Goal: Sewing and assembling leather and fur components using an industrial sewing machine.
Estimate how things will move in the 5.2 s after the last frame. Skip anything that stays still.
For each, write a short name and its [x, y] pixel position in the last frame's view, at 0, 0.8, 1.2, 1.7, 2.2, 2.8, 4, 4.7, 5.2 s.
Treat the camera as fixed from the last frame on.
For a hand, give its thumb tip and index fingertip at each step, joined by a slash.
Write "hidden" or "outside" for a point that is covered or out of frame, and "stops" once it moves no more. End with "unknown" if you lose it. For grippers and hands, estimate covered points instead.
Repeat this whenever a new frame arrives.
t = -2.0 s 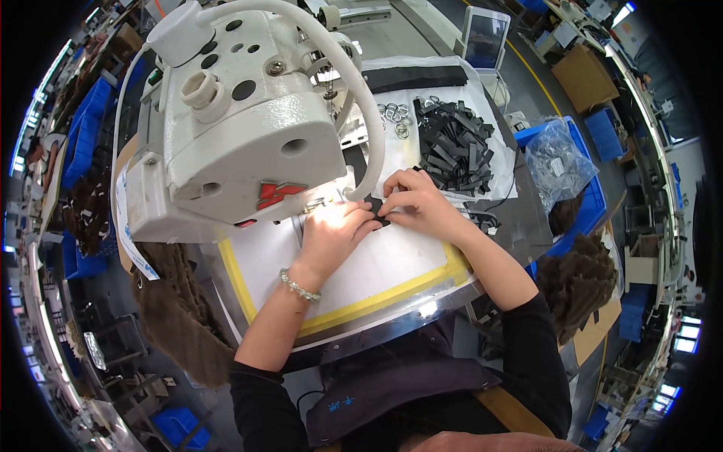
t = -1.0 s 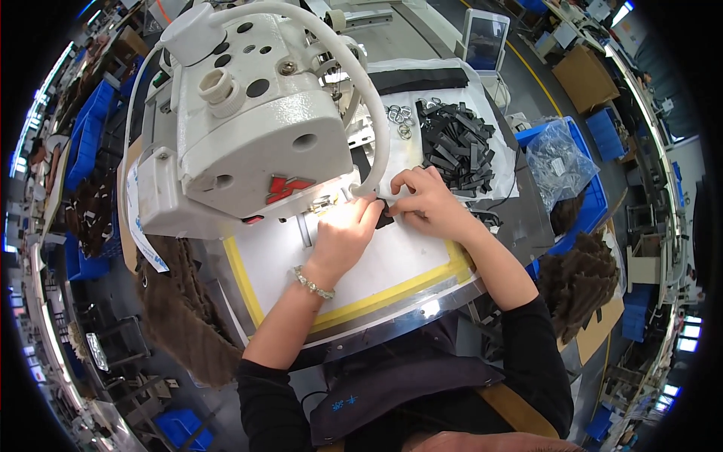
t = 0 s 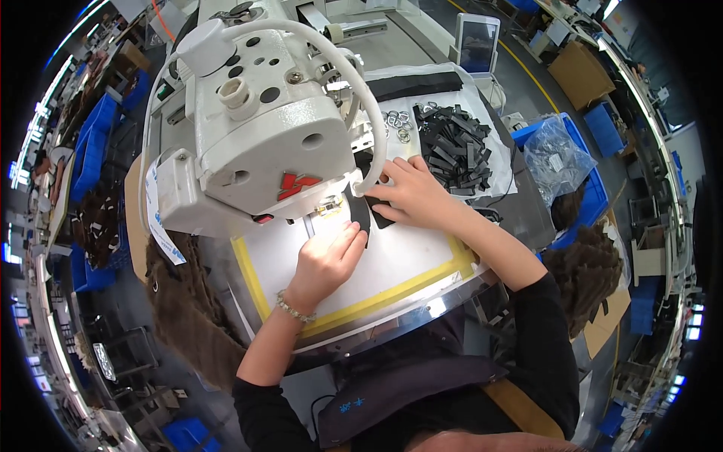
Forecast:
long black strap: [357, 206] [394, 228] [408, 287] [394, 276] [398, 254] [404, 256] [370, 241] [375, 240] [362, 241]
left hand: [357, 245]/[360, 235] [392, 310]/[399, 302] [394, 364]/[405, 353] [382, 334]/[391, 324] [384, 314]/[389, 304] [390, 316]/[392, 308] [373, 304]/[383, 297] [377, 296]/[384, 285] [371, 288]/[376, 277]
right hand: [382, 208]/[367, 193] [376, 184]/[372, 174] [369, 185]/[375, 170] [372, 186]/[372, 176] [364, 197]/[364, 176] [370, 188]/[370, 159] [379, 239]/[353, 226] [384, 222]/[359, 206] [371, 223]/[358, 208]

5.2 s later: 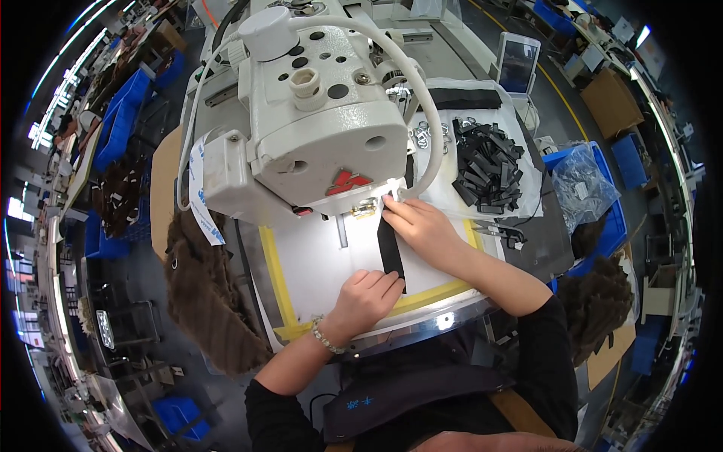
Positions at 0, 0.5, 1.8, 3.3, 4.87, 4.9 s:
long black strap: [389, 245] [389, 246] [388, 240] [389, 237] [367, 230] [366, 229]
left hand: [392, 292]/[398, 282] [389, 293]/[396, 281] [383, 287]/[393, 278] [390, 292]/[401, 280] [383, 276]/[382, 264] [384, 278]/[384, 265]
right hand: [400, 228]/[389, 212] [397, 237]/[391, 230] [400, 221]/[386, 199] [403, 217]/[397, 209] stops

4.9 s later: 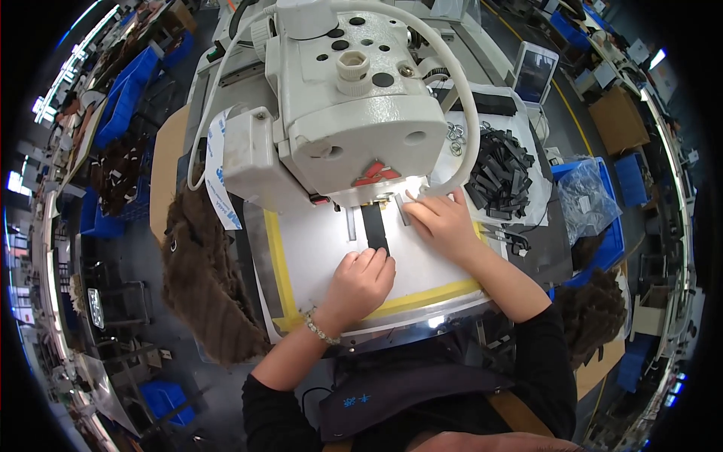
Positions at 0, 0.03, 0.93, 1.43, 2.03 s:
long black strap: [374, 225] [373, 224] [377, 208] hidden hidden
left hand: [387, 272]/[387, 260] [388, 274]/[389, 261] [382, 244]/[385, 233] stops
right hand: [413, 218]/[410, 209] [413, 218]/[410, 210] [421, 213]/[421, 209] stops

